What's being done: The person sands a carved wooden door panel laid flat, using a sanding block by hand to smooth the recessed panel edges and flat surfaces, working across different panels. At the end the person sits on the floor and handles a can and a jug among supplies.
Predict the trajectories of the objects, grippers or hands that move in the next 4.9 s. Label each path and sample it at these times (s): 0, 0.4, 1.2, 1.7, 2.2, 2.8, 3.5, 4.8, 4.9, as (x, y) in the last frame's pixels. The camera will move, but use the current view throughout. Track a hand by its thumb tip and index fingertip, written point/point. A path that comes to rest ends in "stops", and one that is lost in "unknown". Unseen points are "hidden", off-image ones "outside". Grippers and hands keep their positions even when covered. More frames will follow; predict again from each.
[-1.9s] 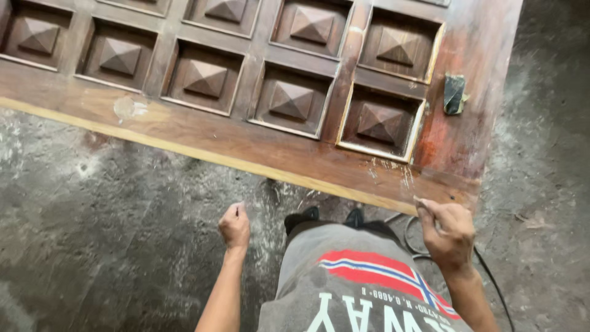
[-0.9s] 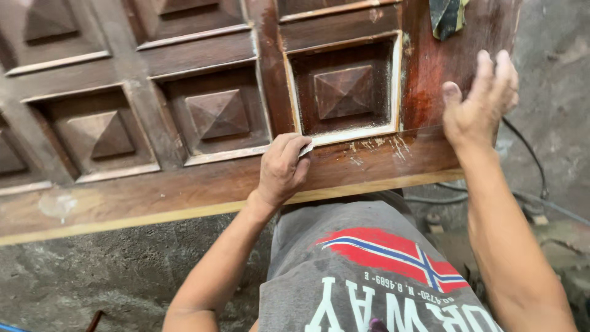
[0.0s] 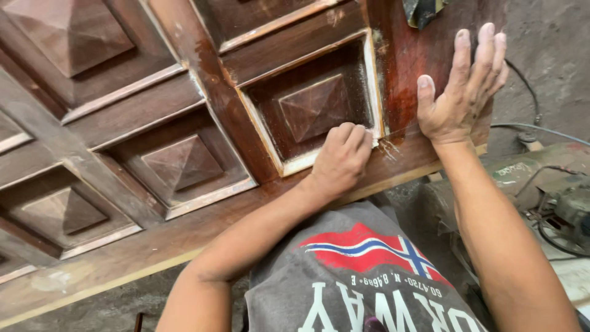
small maroon and white sandpaper piece: (373, 140) (366, 144) (376, 136) (350, 142) (368, 131) (297, 160) hidden (315, 147) hidden
left hand: (356, 160)/(362, 140) (359, 156)/(368, 136) (357, 155)/(364, 140) (349, 153)/(354, 138) (350, 150)/(356, 142) (290, 169)/(286, 170) (337, 183)/(332, 179) (321, 154)/(327, 143) (334, 154)/(336, 145)

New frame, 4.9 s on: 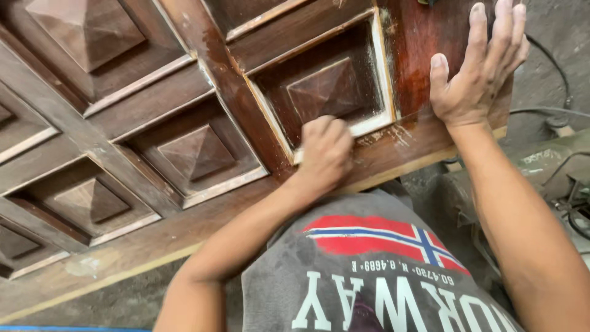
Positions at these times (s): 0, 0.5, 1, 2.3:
left hand: (344, 147)/(345, 137) (362, 142)/(368, 129) (362, 143)/(365, 130) (377, 146)/(384, 131)

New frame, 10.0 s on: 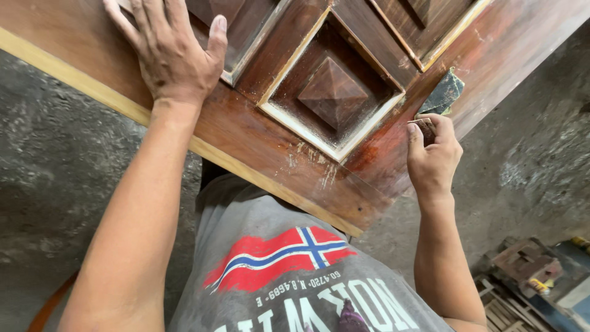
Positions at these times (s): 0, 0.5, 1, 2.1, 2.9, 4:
small maroon and white sandpaper piece: (422, 127) (387, 135) (377, 153) (374, 157) (369, 161) (373, 149)
left hand: (213, 22)/outside (226, 57)/(198, 9) (242, 113)/(242, 69) (262, 124)/(274, 80) (262, 125)/(273, 81) (262, 125)/(274, 85)
right hand: (414, 125)/(417, 120) (384, 123)/(385, 130) (373, 142)/(374, 150) (380, 138)/(384, 143) (375, 140)/(376, 148) (375, 135)/(378, 144)

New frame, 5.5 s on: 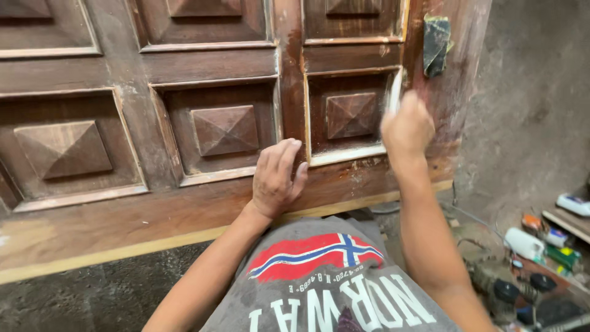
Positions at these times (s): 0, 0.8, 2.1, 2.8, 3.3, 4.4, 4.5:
small maroon and white sandpaper piece: hidden (433, 153) (394, 66) (397, 86) hidden (449, 29) (438, 33)
left hand: (307, 162)/(299, 139) (383, 109)/(375, 82) (269, 125)/(234, 112) (266, 125)/(234, 112) (267, 128)/(235, 115) (271, 125)/(239, 113) (271, 124)/(239, 112)
right hand: (398, 103)/(406, 104) (425, 152)/(428, 144) (385, 64)/(384, 63) (392, 91)/(395, 91) (341, 193)/(340, 184) (446, 25)/(456, 13) (438, 10)/outside

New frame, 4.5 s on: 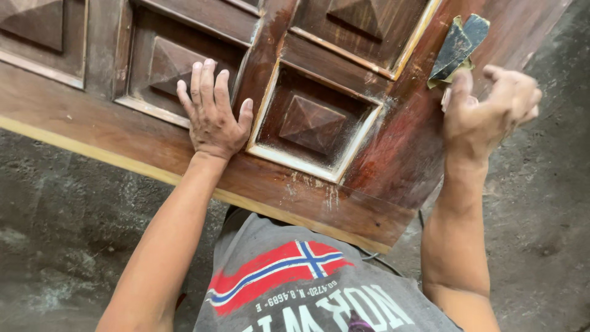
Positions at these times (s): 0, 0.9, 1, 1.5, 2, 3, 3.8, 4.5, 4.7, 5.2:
folded dark gray and yellow sandpaper: (458, 50) (299, 179) (251, 165) (273, 272) outside outside (395, 203) (341, 168) (386, 117) (368, 121)
left hand: (248, 100)/(222, 72) (248, 76)/(224, 51) (237, 84)/(213, 61) (265, 260)/(247, 228) (300, 321)/(288, 302) (368, 285)/(370, 275) (357, 182)/(357, 173) (348, 131)/(352, 131) (370, 118)/(366, 113) (367, 128)/(357, 116)
right hand: (456, 75)/(481, 72) (318, 168)/(299, 152) (302, 155)/(281, 146) (304, 228)/(294, 217) (303, 296)/(288, 292) (383, 264)/(375, 256) (397, 84)/(391, 75) (400, 25)/outside stops

